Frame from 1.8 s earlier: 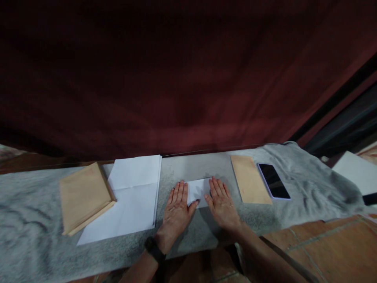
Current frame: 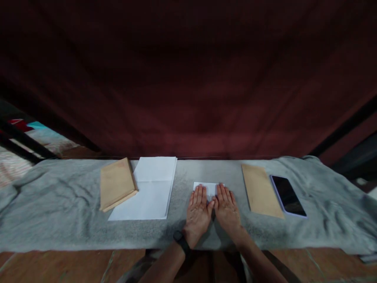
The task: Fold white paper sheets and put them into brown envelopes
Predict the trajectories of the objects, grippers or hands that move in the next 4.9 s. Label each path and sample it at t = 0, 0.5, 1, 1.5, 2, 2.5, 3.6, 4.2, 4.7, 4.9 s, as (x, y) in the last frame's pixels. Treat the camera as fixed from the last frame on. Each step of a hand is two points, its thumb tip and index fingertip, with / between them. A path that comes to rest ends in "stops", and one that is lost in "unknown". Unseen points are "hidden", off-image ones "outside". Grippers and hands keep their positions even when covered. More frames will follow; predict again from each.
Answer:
left hand: (209, 203)/(204, 189) (202, 203)/(198, 189) (202, 200)/(203, 187) (200, 199)/(199, 186) (200, 198)/(197, 185) (204, 205)/(207, 191) (194, 186)/(195, 185) (190, 196)/(195, 184) (199, 203)/(203, 188) (198, 203)/(200, 187)
right hand: (217, 200)/(217, 188) (224, 202)/(227, 187) (208, 202)/(207, 189) (214, 200)/(216, 186) (221, 198)/(222, 186) (211, 204)/(210, 190) (220, 191)/(220, 195) (219, 190)/(218, 182) (205, 198)/(203, 187) (206, 201)/(205, 187)

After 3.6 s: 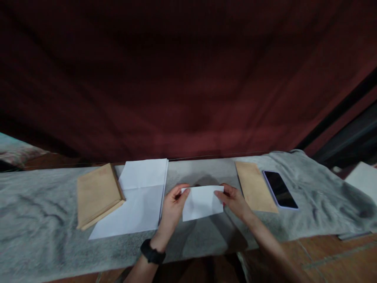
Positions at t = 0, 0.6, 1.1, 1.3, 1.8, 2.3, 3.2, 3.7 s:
folded white paper sheet: (203, 202) (201, 198) (199, 196) (199, 195) stops
left hand: (189, 190)/(189, 188) (185, 200)/(189, 187) (195, 207)/(198, 190) (193, 207)/(195, 190) (196, 205)/(191, 190) (197, 205)/(191, 189) (192, 205)/(188, 190) (192, 204)/(187, 190)
right hand: (216, 192)/(216, 197) (214, 191)/(213, 183) (201, 201)/(198, 189) (201, 203)/(200, 189) (205, 203)/(206, 187) (207, 202)/(211, 187) (201, 205)/(203, 190) (200, 205)/(203, 190)

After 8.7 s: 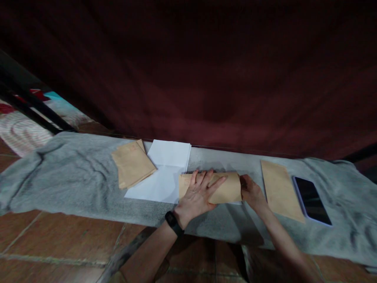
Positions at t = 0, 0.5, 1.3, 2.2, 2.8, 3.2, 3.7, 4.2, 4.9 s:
folded white paper sheet: (230, 203) (230, 203) (238, 197) (255, 169) (243, 177) (243, 177) (245, 178) (247, 172) hidden
brown envelope: (210, 188) (210, 188) (202, 185) (189, 180) (190, 179) (191, 179) (202, 183) (205, 184) (207, 184)
left hand: (216, 206)/(224, 178) (217, 206)/(224, 179) (205, 198)/(211, 171) (192, 195)/(195, 166) (194, 194)/(197, 165) (195, 192)/(200, 165) (205, 198)/(211, 170) (208, 201)/(215, 171) (208, 202)/(215, 173)

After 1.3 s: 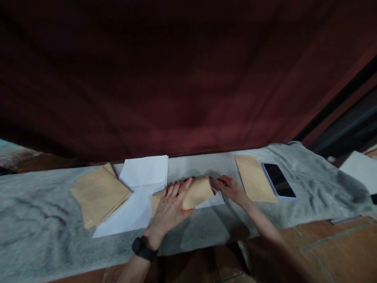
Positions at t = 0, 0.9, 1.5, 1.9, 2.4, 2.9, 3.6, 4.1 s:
folded white paper sheet: (212, 200) (221, 170) (213, 180) (213, 180) (215, 181) (215, 175) hidden hidden
brown envelope: (184, 196) (171, 195) (171, 193) (172, 193) (184, 194) (188, 194) (189, 193) (201, 169)
left hand: (190, 208)/(190, 179) (177, 210)/(175, 178) (178, 208)/(176, 177) (179, 206)/(178, 177) (190, 209)/(191, 179) (194, 210)/(194, 179) (194, 212)/(194, 180) (185, 184)/(175, 175)
right hand: (216, 183)/(217, 187) (231, 168)/(236, 170) (223, 175)/(224, 172) (223, 177)/(222, 176) (211, 181)/(210, 182) (208, 184)/(208, 186) (207, 186)/(206, 185) (218, 181)/(217, 176)

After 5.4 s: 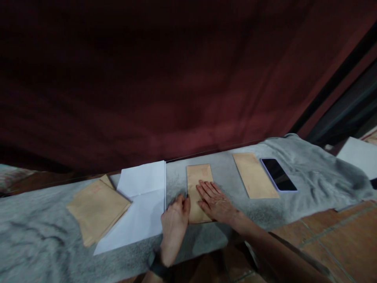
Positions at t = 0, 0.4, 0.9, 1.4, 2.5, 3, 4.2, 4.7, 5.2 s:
left hand: (187, 202)/(188, 205) (200, 205)/(199, 189) (202, 206)/(200, 190) (199, 208)/(200, 192) (208, 183)/(211, 173) (205, 191)/(205, 178) (216, 222)/(219, 212) (218, 223)/(218, 210) (216, 226)/(219, 222)
right hand: (201, 202)/(197, 187) (202, 192)/(198, 181) (201, 181)/(203, 169) (204, 198)/(203, 183) (201, 213)/(200, 197) (211, 223)/(202, 215) (210, 188)/(209, 175) (214, 199)/(208, 185) (218, 204)/(209, 191)

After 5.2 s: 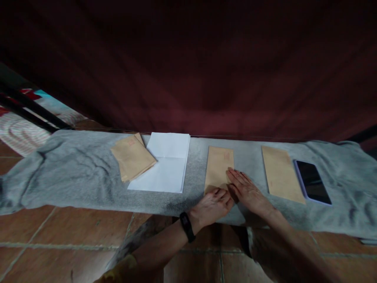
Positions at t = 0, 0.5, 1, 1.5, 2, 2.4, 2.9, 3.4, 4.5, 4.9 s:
brown envelope: (221, 171) (221, 173) (221, 172) (220, 172) (220, 168) (231, 156) (227, 176) (224, 172) (222, 173) (222, 175)
left hand: (227, 204)/(230, 202) (231, 206)/(233, 204) (225, 198)/(228, 198) (218, 192)/(214, 174) (217, 184)/(209, 162) (222, 174)/(220, 168) (221, 192)/(216, 175) (214, 191)/(218, 186) (231, 226)/(239, 200) (237, 234)/(236, 204)
right hand: (232, 187)/(226, 173) (235, 190)/(225, 177) (233, 193)/(225, 180) (229, 198)/(225, 179) (222, 197)/(222, 176) (244, 176)/(235, 164) (243, 177)/(241, 167) (225, 187)/(220, 175) (220, 171)/(221, 158) (219, 183)/(214, 171)

